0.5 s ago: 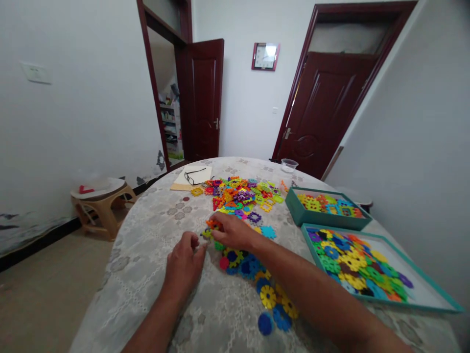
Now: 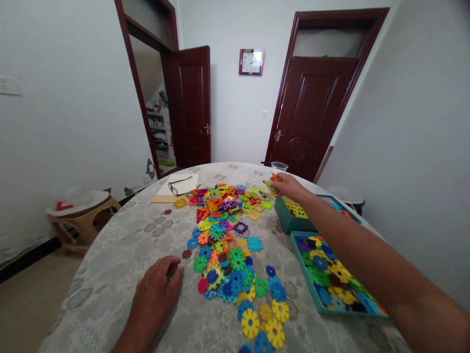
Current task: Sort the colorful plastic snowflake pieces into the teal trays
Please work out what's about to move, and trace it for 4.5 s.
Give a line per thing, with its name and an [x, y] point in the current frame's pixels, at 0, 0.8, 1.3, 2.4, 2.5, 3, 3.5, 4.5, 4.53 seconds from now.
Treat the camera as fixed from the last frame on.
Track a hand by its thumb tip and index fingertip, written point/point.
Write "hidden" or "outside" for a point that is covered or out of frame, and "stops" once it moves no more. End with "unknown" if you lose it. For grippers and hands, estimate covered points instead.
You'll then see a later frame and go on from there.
left hand: [180, 268]/[179, 266] [182, 269]/[181, 267] [184, 268]/[183, 268] [213, 293]/[209, 268] [217, 298]/[213, 270] [210, 297]/[213, 270] [201, 299]/[207, 271] [205, 304]/[217, 267] [206, 309]/[220, 270]

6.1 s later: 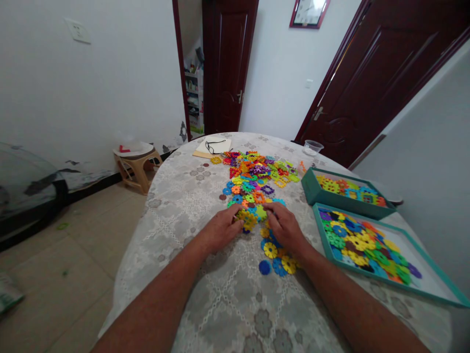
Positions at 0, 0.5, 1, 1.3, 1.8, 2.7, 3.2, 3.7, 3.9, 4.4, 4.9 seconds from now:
stack of yellow and lime gear pieces: [248, 219] [245, 223] [249, 225] [249, 223] [250, 218] [304, 192] hidden hidden hidden hidden hidden
cluster of yellow and blue snowflakes: [278, 258] [278, 258] [278, 258] [278, 258] [278, 258] [278, 258] [278, 258] [278, 258] [274, 250] [253, 219] [260, 218]
left hand: [240, 224]/[248, 216] [237, 227]/[245, 220] [241, 229]/[252, 219] [242, 229]/[245, 227] [242, 226]/[246, 223] [244, 215]/[244, 211] [240, 215]/[240, 212] [241, 234]/[242, 209] [244, 239]/[242, 209] [249, 241]/[250, 212] [245, 227]/[246, 211]
right hand: [268, 213]/[261, 210] [262, 218]/[262, 204] [259, 222]/[249, 219] [265, 207]/[264, 200] [263, 207]/[260, 211] [306, 198]/[305, 188] [370, 181]/[368, 173] [292, 269]/[292, 236] [269, 269]/[273, 234] [252, 219]/[248, 209] [270, 225]/[270, 211]

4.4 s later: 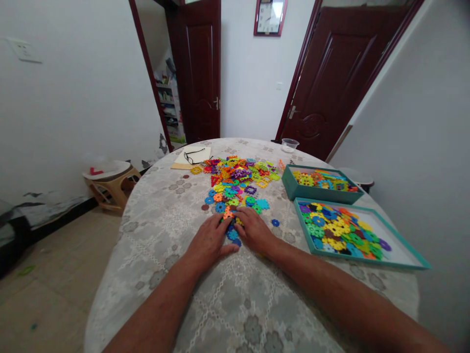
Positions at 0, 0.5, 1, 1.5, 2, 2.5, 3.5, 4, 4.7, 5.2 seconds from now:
cluster of yellow and blue snowflakes: [236, 226] [243, 224] [241, 224] [246, 224] [246, 224] hidden hidden hidden hidden hidden
small pinch of snowflake pieces: hidden hidden hidden [264, 215] [311, 205] hidden hidden hidden hidden hidden
small bunch of blue snowflakes: hidden hidden hidden hidden hidden [247, 223] [293, 207] hidden hidden hidden
small bunch of yellow and green snowflakes: hidden hidden hidden hidden hidden hidden hidden hidden [251, 219] [267, 210]
left hand: [235, 249]/[233, 219] [230, 235]/[229, 219] [229, 236]/[232, 228] [227, 232]/[229, 225] [223, 230]/[224, 224] [226, 234]/[227, 227] [220, 231]/[221, 225] [224, 234]/[225, 228] [225, 239]/[226, 231] [223, 238]/[226, 231]
right hand: [235, 226]/[231, 217] [254, 229]/[253, 214] [249, 225]/[250, 216] [263, 218]/[261, 218] [314, 207]/[311, 206] [245, 233]/[244, 213] [294, 210]/[290, 205] [273, 216]/[271, 207] [251, 225]/[250, 224] [265, 212]/[266, 213]

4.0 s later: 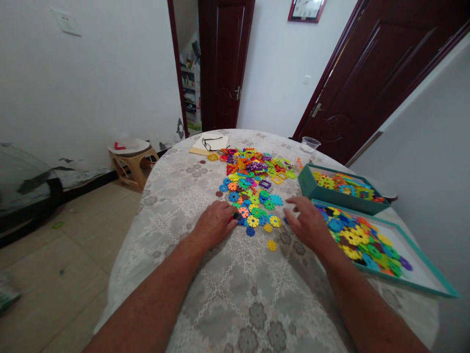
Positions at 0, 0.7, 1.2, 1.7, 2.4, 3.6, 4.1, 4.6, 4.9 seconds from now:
large light blue gear piece: [276, 200] [276, 200] [276, 200] [276, 200] [276, 199] [267, 182] [264, 183] [282, 173] [317, 161]
small bunch of yellow and green snowflakes: hidden [263, 212] [281, 205] [330, 209] hidden hidden hidden hidden hidden
right hand: [288, 212]/[286, 203] [263, 217]/[262, 216] [280, 207]/[280, 208] [327, 208]/[328, 204] [285, 207]/[278, 194] [263, 186]/[268, 185] [262, 188]/[268, 186] [282, 170]/[287, 176] [314, 158]/[317, 162]

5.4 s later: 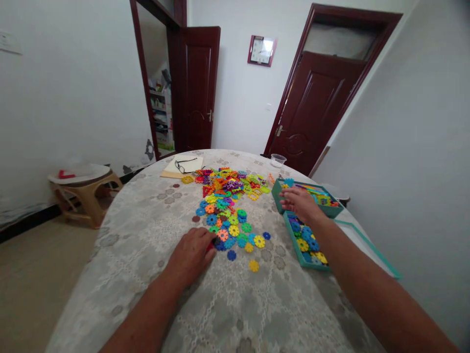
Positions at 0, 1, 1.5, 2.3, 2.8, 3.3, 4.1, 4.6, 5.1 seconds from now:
bunch of orange and blue snowflakes: [225, 236] [228, 237] [243, 233] [295, 224] [325, 225] [315, 234] stops
bunch of green and blue snowflakes: hidden hidden hidden hidden hidden [249, 220] [240, 214] [241, 219] [253, 213]
left hand: [213, 249]/[217, 242] [219, 245]/[224, 237] [211, 239]/[214, 237] [211, 233]/[208, 233] [211, 226]/[207, 228] [221, 228]/[219, 224] [224, 233]/[226, 227] [224, 234]/[227, 231] [224, 233]/[226, 233]
right hand: [282, 196]/[281, 194] [230, 250]/[228, 236] [246, 235]/[241, 235] [299, 225]/[298, 228] [333, 223]/[325, 219] [261, 255]/[258, 235] [231, 231]/[235, 211] [239, 226]/[236, 224] [254, 207]/[254, 214]

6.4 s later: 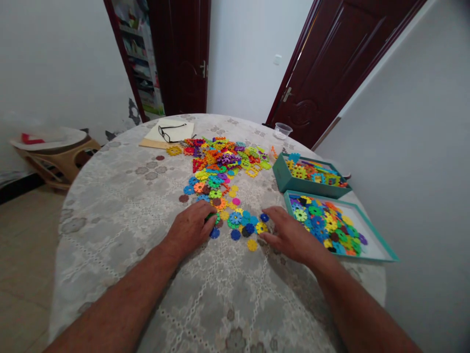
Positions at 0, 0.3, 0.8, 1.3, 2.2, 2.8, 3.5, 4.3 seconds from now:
bunch of navy and yellow snowflakes: [255, 228] [258, 227] [258, 227] [255, 223] [253, 224] [311, 203] hidden hidden
bunch of mixed color snowflakes: hidden hidden hidden hidden [246, 214] [245, 224] [247, 218] [249, 215]
left hand: [215, 217]/[216, 216] [216, 217]/[217, 217] [239, 244]/[239, 217] [243, 227]/[243, 221] [247, 227]/[255, 209] [236, 245]/[241, 230] [239, 225]/[245, 215] [242, 227]/[243, 221]
right hand: [265, 233]/[261, 215] [263, 230]/[262, 222] [263, 230]/[265, 228] [257, 232]/[252, 211] [254, 233]/[246, 223] [313, 207]/[311, 206] [247, 229]/[245, 209] [262, 217]/[254, 212]

